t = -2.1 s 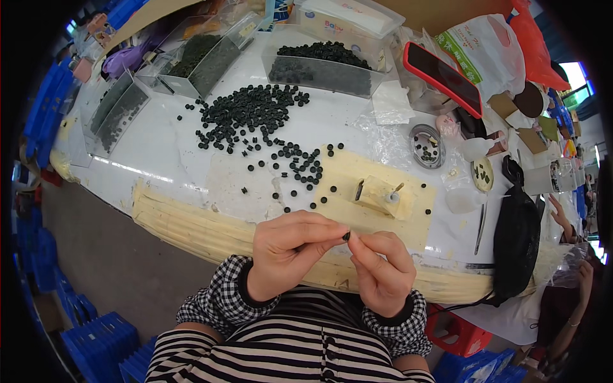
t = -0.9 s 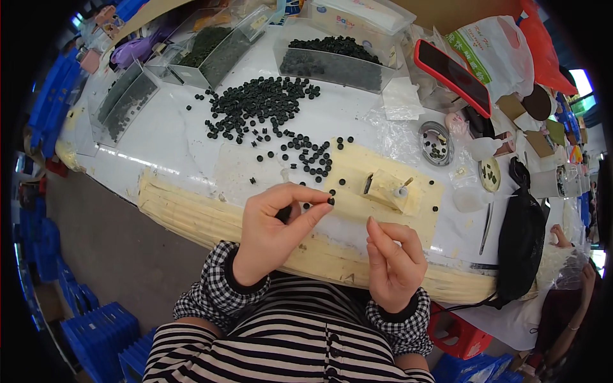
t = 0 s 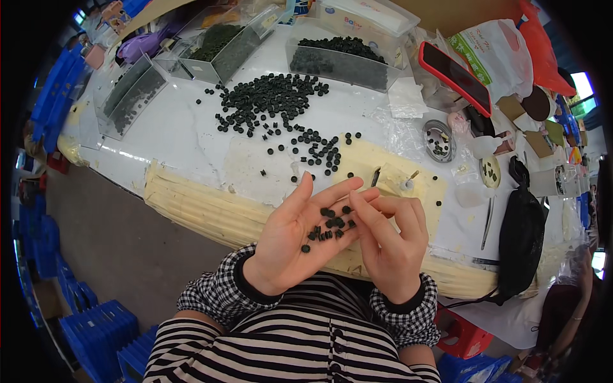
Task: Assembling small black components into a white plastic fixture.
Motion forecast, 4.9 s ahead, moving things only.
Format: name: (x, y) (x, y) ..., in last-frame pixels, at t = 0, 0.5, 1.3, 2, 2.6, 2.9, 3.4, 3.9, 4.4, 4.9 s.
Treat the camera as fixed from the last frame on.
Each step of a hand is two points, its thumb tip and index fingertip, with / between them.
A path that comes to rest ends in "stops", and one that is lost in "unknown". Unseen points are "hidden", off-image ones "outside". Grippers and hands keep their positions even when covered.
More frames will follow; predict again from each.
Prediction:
handful of black components: (329, 226) (315, 212) (278, 203) (230, 245) (164, 267) (178, 270) (218, 318) hidden hidden hidden
small black round component: hidden (369, 205) (303, 168) (240, 214) (156, 246) hidden hidden hidden hidden hidden
left hand: (305, 173)/(363, 183) (319, 178)/(347, 178) (286, 168)/(312, 164) (221, 217)/(248, 206) (149, 250)/(154, 239) (161, 250)/(167, 257) (197, 296)/(209, 311) (230, 381)/(230, 376) (181, 293)/(186, 296) (195, 245)/(199, 253)
right hand: (360, 221)/(357, 198) (373, 210)/(377, 198) (329, 304)/(319, 288) (334, 285)/(332, 275) (340, 285)/(338, 278) (333, 300)/(331, 293) (292, 307)/(286, 302) (232, 231)/(233, 227) (257, 200)/(260, 198) (266, 193)/(269, 190)

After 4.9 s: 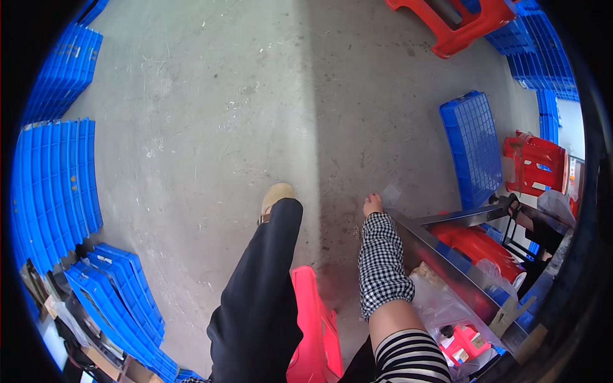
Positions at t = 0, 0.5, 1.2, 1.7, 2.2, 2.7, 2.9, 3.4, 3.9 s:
tiny black cap: (365, 207) (353, 215) outside hidden hidden hidden hidden hidden hidden
right hand: (363, 200)/(366, 198) (349, 222)/(350, 216) outside unknown

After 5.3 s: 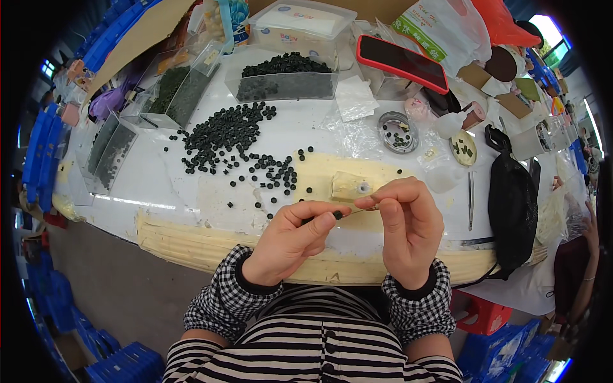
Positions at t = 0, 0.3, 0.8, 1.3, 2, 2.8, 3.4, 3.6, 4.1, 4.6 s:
handful of black components: (306, 221) (303, 223) (296, 226) (289, 229) (291, 236) stops
thin wooden applicator stick: (364, 209) (359, 208) (355, 208) (374, 187) (366, 186) stops
left hand: (328, 214)/(348, 213) (328, 213)/(348, 208) (327, 213)/(347, 206) (330, 221)/(334, 202) (332, 225)/(335, 201) (334, 227)/(336, 210) stops
right hand: (378, 201)/(375, 197) (370, 202)/(368, 200) (363, 205)/(365, 201) (382, 184)/(389, 182) (355, 234)/(351, 211) unknown

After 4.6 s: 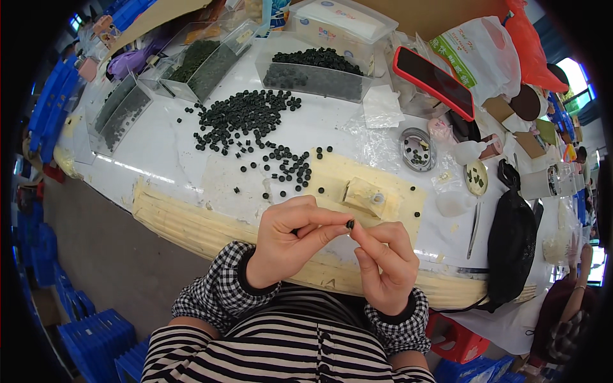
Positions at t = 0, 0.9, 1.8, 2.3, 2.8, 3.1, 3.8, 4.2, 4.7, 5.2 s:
handful of black components: (295, 231) hidden hidden hidden hidden hidden hidden hidden (294, 236) (306, 244)
small black round component: (351, 224) (350, 228) (350, 229) (349, 227) (349, 228) (348, 229) (289, 179) (295, 201) hidden hidden
left hand: (340, 231)/(347, 215) (341, 236)/(345, 220) (339, 237)/(348, 220) (340, 235)/(347, 217) (339, 236)/(345, 220) (340, 237)/(345, 221) (282, 194)/(288, 179) (276, 185)/(279, 180) (274, 192)/(322, 194) (292, 200)/(343, 205)
right hand: (352, 248)/(354, 224) (351, 251)/(351, 228) (352, 253)/(352, 228) (351, 252)/(353, 228) (350, 252)/(350, 228) (351, 253)/(350, 229) (359, 247)/(361, 225) (361, 247)/(361, 224) (345, 248)/(344, 233) (341, 242)/(343, 227)

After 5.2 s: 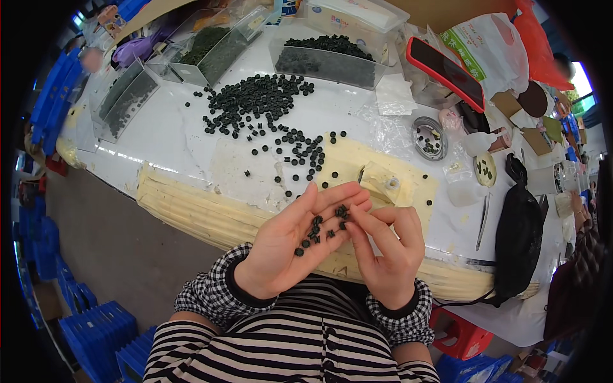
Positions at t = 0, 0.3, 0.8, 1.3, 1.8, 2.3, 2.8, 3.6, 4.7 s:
handful of black components: (320, 228) (324, 231) (312, 196) (324, 194) (316, 196) (311, 198) (322, 206) (338, 218) hidden
small black round component: hidden hidden hidden hidden hidden hidden (397, 259) (372, 225) (359, 203)
left hand: (307, 181)/(357, 189) (319, 190)/(363, 195) (310, 160)/(343, 160) (321, 155)/(338, 180) (316, 153)/(332, 179) (309, 157)/(322, 181) (361, 209)/(374, 224) (362, 218)/(373, 223) (345, 197)/(364, 199)
right hand: (356, 226)/(359, 210) (358, 229)/(360, 213) (336, 285)/(331, 269) (329, 254)/(328, 244) (328, 257)/(326, 236) (305, 259)/(302, 240) (385, 269)/(399, 238) (372, 233)/(384, 220) (403, 189)/(411, 178)

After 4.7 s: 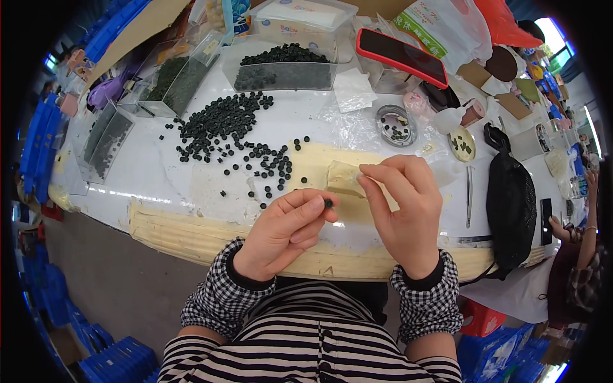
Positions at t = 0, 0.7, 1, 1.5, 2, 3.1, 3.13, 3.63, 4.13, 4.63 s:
small black round component: (329, 203) (332, 205) (331, 205) (324, 200) (331, 205) (334, 209) (334, 210) (336, 209) (336, 210) (336, 215)
thin wooden applicator stick: (360, 174) (353, 198) (352, 198) (366, 172) stops
left hand: (313, 200)/(333, 198) (316, 205)/(337, 196) (317, 203)/(337, 196) (321, 209)/(323, 193) (324, 214)/(326, 195) (327, 219)/(330, 201) stops
right hand: (370, 181)/(375, 170) (364, 195)/(365, 187) (365, 195)/(366, 188) (373, 176)/(380, 169) (343, 228)/(336, 204) (345, 230)/(335, 208) (345, 230)/(335, 208) (346, 229)/(337, 206) (343, 233)/(338, 211) (341, 236)/(335, 215)

